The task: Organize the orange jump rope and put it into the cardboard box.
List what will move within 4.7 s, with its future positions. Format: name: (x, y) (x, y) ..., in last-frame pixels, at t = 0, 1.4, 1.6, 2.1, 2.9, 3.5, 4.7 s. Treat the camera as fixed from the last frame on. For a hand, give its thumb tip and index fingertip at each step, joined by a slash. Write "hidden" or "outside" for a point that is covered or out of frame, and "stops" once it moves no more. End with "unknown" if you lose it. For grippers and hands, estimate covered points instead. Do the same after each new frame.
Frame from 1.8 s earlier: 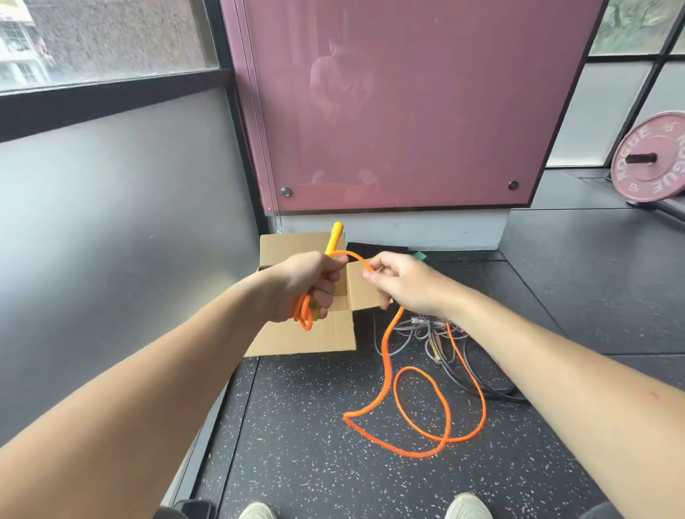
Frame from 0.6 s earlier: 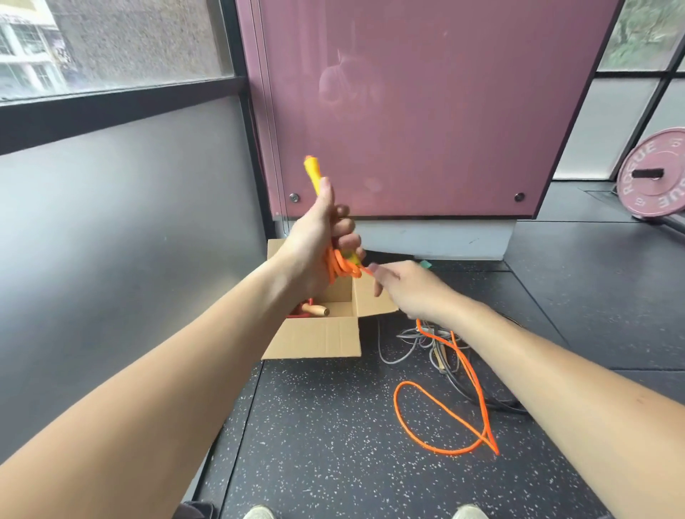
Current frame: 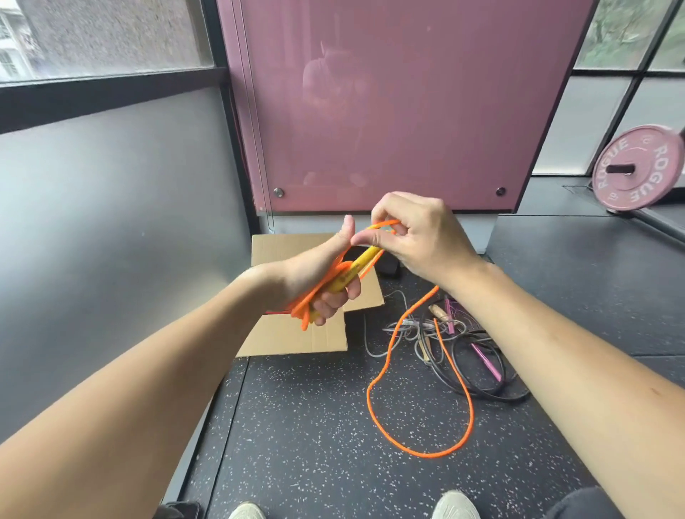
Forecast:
orange jump rope with yellow handle: (332, 280) (341, 285) (336, 245) (315, 272) (312, 242) (330, 323) (328, 304)
left hand: (355, 218)/(350, 290) (382, 235)/(356, 289) (326, 160)/(336, 205) (333, 241)/(322, 291) (276, 168)/(309, 207) (405, 288)/(359, 331) (357, 233)/(349, 330)
right hand: (359, 228)/(385, 227) (430, 184)/(454, 226) (386, 235)/(391, 277) (332, 247)/(365, 271) (370, 272)/(380, 304) (370, 205)/(393, 253) (365, 221)/(400, 245)

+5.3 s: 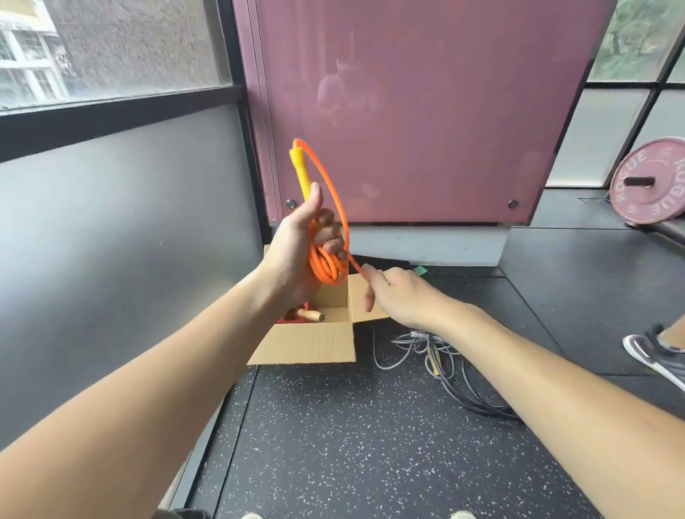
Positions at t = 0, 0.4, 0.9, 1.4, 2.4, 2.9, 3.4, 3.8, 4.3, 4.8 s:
orange jump rope with yellow handle: (323, 257) (306, 259) (295, 248) (303, 239) (313, 246) (318, 241) (325, 251) (327, 269) (334, 268) (327, 257)
left hand: (318, 185)/(317, 226) (305, 195)/(284, 232) (296, 195)/(275, 234) (283, 172)/(286, 221) (288, 175)/(295, 236) (288, 175)/(303, 233) (307, 177)/(314, 236) (347, 201)/(328, 257) (352, 205)/(336, 259) (335, 192)/(322, 248)
right hand: (361, 263)/(368, 312) (353, 312)/(342, 310) (374, 241)/(335, 249) (366, 225)/(357, 228) (376, 231)/(416, 249) (379, 247)/(418, 259) (344, 240)/(365, 256) (342, 283)/(338, 263) (344, 268)/(340, 229) (391, 215)/(363, 230)

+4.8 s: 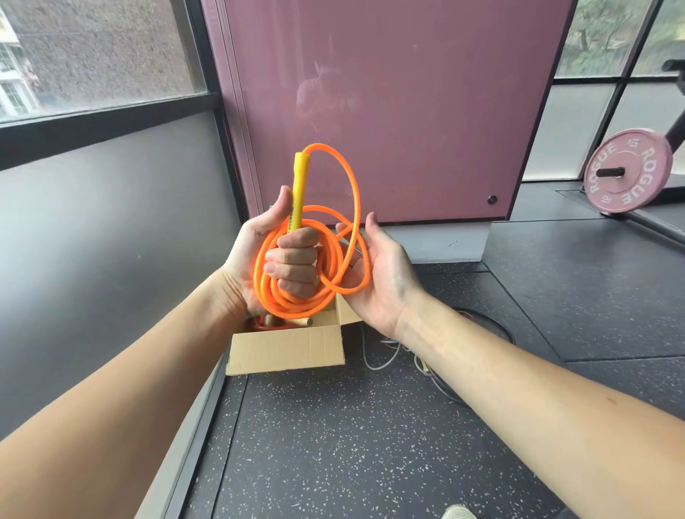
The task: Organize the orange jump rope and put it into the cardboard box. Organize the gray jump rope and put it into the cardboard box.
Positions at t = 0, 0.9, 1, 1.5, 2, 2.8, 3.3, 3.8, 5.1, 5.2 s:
orange jump rope with yellow handle: (304, 262) (324, 279) (320, 269) (307, 260) (331, 264) (328, 285) (314, 293) (315, 306) (323, 314) (323, 314)
left hand: (308, 198)/(297, 254) (334, 217)/(319, 268) (323, 208)/(311, 259) (292, 205)/(299, 248) (312, 211)/(330, 243) (323, 258)/(324, 286) (312, 286)/(311, 293) (314, 298)/(310, 306) (393, 311)/(393, 312) (402, 331)/(404, 330)
right hand: (366, 217)/(339, 234) (346, 269)/(347, 254) (357, 259)/(348, 250) (382, 234)/(380, 223) (337, 249)/(343, 243) (330, 285)/(339, 270) (317, 289)/(322, 280) (325, 300)/(324, 297) (409, 302)/(401, 301) (411, 326)/(403, 320)

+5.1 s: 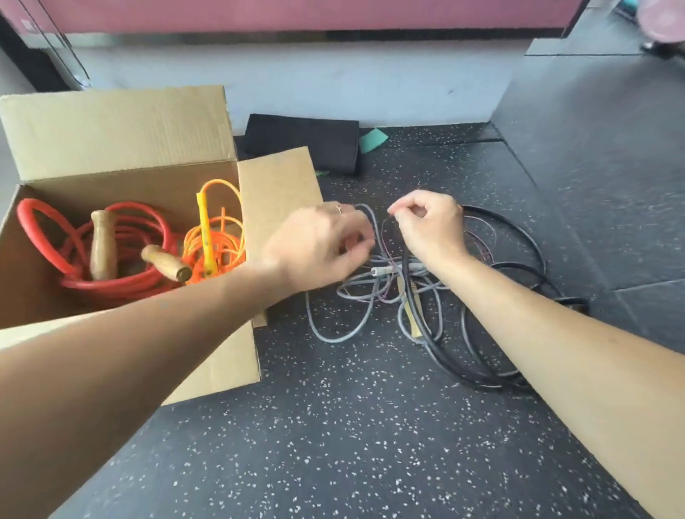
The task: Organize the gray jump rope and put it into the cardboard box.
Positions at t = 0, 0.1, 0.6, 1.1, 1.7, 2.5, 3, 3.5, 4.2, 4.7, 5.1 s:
gray jump rope with white handle: (380, 278) (380, 278) (393, 258) outside hidden hidden hidden hidden hidden hidden hidden
thin pink jump rope: (479, 246) (479, 246) (479, 246) (479, 246) (479, 246) (493, 375) hidden hidden hidden hidden hidden
left hand: (369, 250)/(367, 251) (385, 285)/(387, 279) (381, 263)/(377, 258) outside unknown
right hand: (399, 219)/(383, 217) (397, 262)/(381, 248) (403, 251)/(403, 246) outside unknown

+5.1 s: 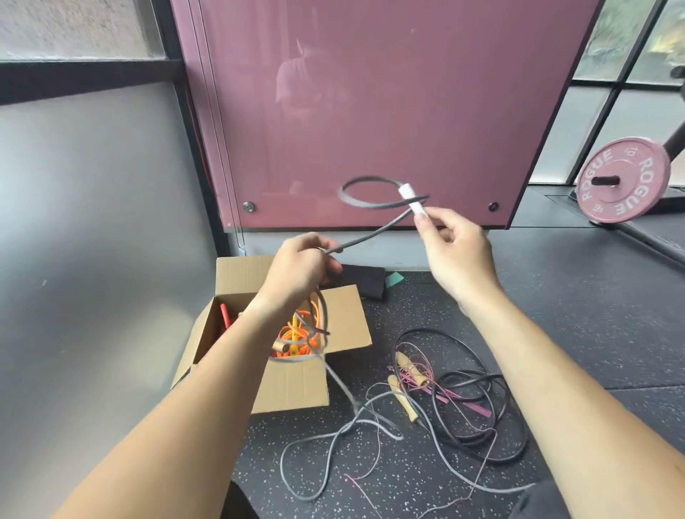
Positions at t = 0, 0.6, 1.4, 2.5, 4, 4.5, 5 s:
gray jump rope with white handle: (337, 251) (368, 291) (300, 252) (286, 212) (349, 274) (341, 291) (305, 233)
left hand: (316, 265)/(340, 252) (381, 267)/(386, 248) (282, 201)/(297, 193) (298, 212)/(303, 236) (373, 235)/(357, 283) (377, 243)/(349, 294) (276, 176)/(298, 192)
right hand: (423, 212)/(416, 212) (357, 251)/(373, 286) (292, 277)/(302, 309) (307, 285)/(323, 294) (395, 230)/(392, 232) (394, 218)/(403, 238) (331, 284)/(336, 292)

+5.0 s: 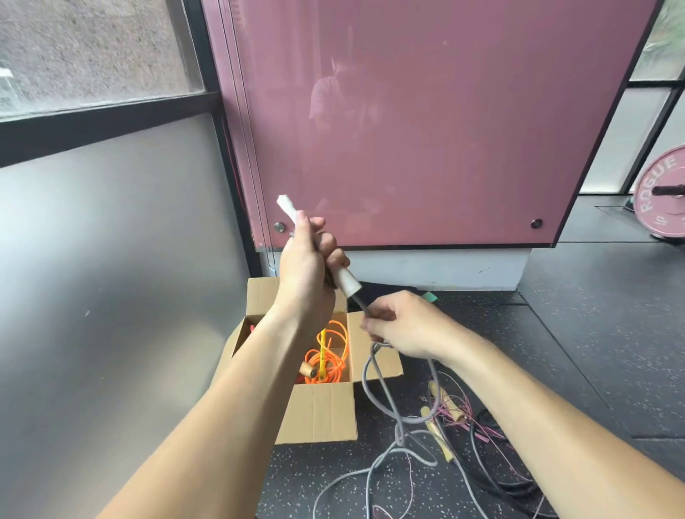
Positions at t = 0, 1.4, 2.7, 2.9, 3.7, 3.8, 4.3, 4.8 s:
gray jump rope with white handle: (332, 268) (352, 263) (319, 260) (344, 263) (328, 255) (311, 249) (372, 329) (354, 268)
left hand: (303, 211)/(325, 227) (324, 208)/(353, 225) (317, 224)/(335, 240) (377, 259)/(369, 289) (305, 210)/(326, 226) (305, 218)/(321, 234) (408, 283)/(390, 336) (328, 218)/(358, 234)
right hand: (359, 320)/(364, 329) (351, 330)/(378, 332) (342, 314)/(348, 328) (378, 289)/(409, 315) (354, 308)/(361, 351) (329, 327)/(343, 361) (415, 242)/(438, 281) (368, 290)/(370, 329)

